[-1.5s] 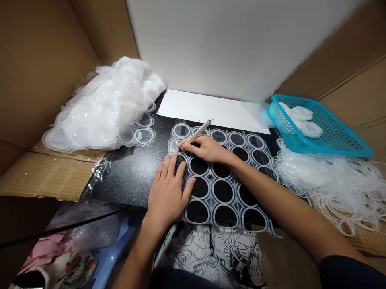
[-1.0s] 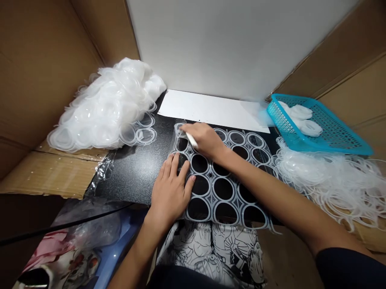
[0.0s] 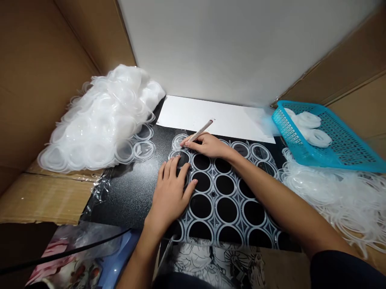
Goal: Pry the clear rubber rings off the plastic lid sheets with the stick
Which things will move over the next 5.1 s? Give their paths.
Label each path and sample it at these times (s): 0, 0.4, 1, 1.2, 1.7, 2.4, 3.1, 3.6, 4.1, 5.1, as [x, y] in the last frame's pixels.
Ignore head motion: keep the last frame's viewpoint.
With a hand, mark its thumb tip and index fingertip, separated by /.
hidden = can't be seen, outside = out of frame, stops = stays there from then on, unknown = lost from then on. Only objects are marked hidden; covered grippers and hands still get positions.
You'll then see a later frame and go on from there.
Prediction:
thin white stick: [199, 132] [199, 133] [197, 155] [193, 138] [222, 139] [223, 140] [222, 122] [248, 141] [246, 144] [248, 123]
small bunch of clear rubber rings: hidden hidden hidden hidden hidden [201, 151] [209, 127] [221, 150] [222, 151] [235, 125]
right hand: [185, 143]/[179, 147] [185, 144]/[180, 147] [186, 152]/[178, 152] [188, 135]/[179, 134] [206, 146]/[198, 148] [207, 148]/[200, 150] [214, 123]/[205, 124] [230, 151]/[222, 151] [229, 152]/[222, 154] [246, 121]/[236, 123]

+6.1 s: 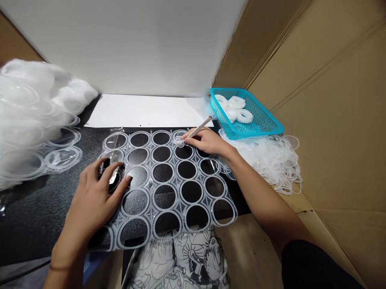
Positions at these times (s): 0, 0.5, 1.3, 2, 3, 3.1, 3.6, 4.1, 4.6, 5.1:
thin white stick: [199, 128] [192, 130] [190, 121] [195, 125] [197, 127] [196, 127] [197, 127] [190, 131] [192, 123] [195, 129]
small bunch of clear rubber rings: [179, 141] [177, 127] [175, 138] [179, 141] [178, 141] [178, 141] [178, 142] [177, 138] [176, 139] [178, 142]
right hand: [185, 139]/[179, 142] [184, 132]/[177, 131] [180, 134]/[175, 137] [184, 137]/[178, 138] [183, 138]/[178, 140] [183, 138]/[178, 140] [184, 138]/[178, 140] [181, 134]/[176, 136] [181, 137]/[179, 137] [182, 140]/[179, 141]

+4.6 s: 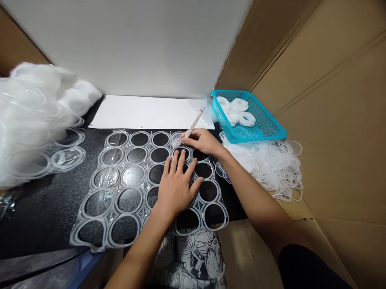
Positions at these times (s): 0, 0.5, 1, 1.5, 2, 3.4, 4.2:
thin white stick: [192, 126] [195, 132] [201, 109] [218, 107] [288, 198] [318, 186] [219, 132]
small bunch of clear rubber rings: [177, 142] [178, 144] [191, 117] [200, 119] hidden hidden hidden
left hand: [201, 177]/[196, 158] [202, 177]/[196, 158] [202, 177]/[196, 159] [200, 177]/[196, 159] [199, 177]/[195, 159] [113, 165]/[107, 151] [215, 172]/[204, 153]
right hand: [181, 140]/[179, 140] [182, 143]/[179, 144] [194, 115]/[189, 115] [207, 116]/[201, 116] [286, 178]/[268, 169] [289, 172]/[273, 166] [203, 142]/[202, 140]

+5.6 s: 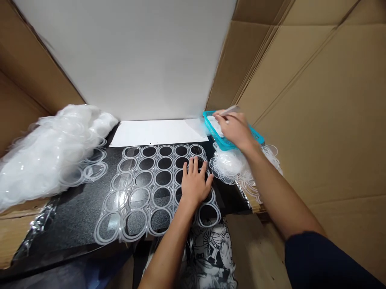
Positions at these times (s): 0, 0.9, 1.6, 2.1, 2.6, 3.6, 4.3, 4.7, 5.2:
thin white stick: [228, 112] [195, 150] [175, 124] [197, 166] [201, 164] [184, 132] [182, 166] [182, 176] [170, 132]
clear sheet of round rings: [163, 185] [165, 184] [147, 154] stops
left hand: [213, 174]/[206, 161] [135, 145]/[132, 145] [117, 124]/[112, 121] [192, 199]/[192, 187] [193, 200]/[191, 187] [195, 201]/[193, 187] [178, 203]/[174, 190] [180, 199]/[173, 186] [181, 200]/[174, 188]
right hand: [215, 118]/[209, 121] [194, 149]/[193, 148] [172, 122]/[171, 123] [186, 172]/[184, 176] [190, 172]/[187, 176] [177, 136]/[172, 137] [170, 177]/[167, 180] [170, 182]/[165, 185] [170, 132]/[164, 131]

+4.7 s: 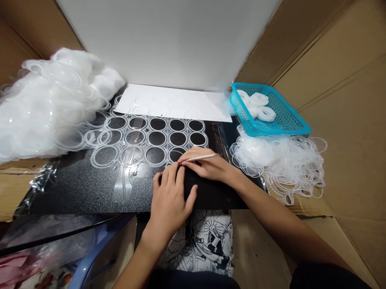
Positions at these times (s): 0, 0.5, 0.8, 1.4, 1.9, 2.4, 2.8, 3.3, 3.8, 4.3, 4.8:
thin white stick: [199, 158] [189, 102] [175, 141] [175, 150] [153, 124] [174, 147] [171, 173] [173, 150] [170, 159] [166, 135] [160, 122]
left hand: [193, 184]/[186, 167] [194, 185]/[186, 170] [169, 185]/[166, 172] [168, 186]/[162, 170] [170, 185]/[163, 170] [167, 189]/[162, 171] [167, 187]/[162, 170] [166, 189]/[162, 172] [166, 190]/[161, 172] [168, 187]/[163, 170] [154, 188]/[153, 172]
right hand: [184, 163]/[177, 165] [189, 101]/[181, 100] [160, 152]/[154, 156] [158, 161]/[153, 165] [146, 140]/[143, 145] [158, 161]/[152, 163] [157, 168]/[151, 166] [156, 158]/[149, 160] [156, 162]/[149, 164] [158, 133]/[152, 134] [142, 128]/[139, 132]

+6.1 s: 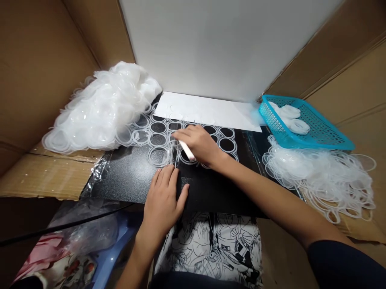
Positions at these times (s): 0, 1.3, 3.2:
thin white stick: [185, 149] [173, 151] [371, 74]
left hand: [185, 184]/[181, 170] [165, 188]/[163, 172] unknown
right hand: [178, 140]/[172, 141] [156, 163]/[152, 166] [320, 96]/[315, 102]

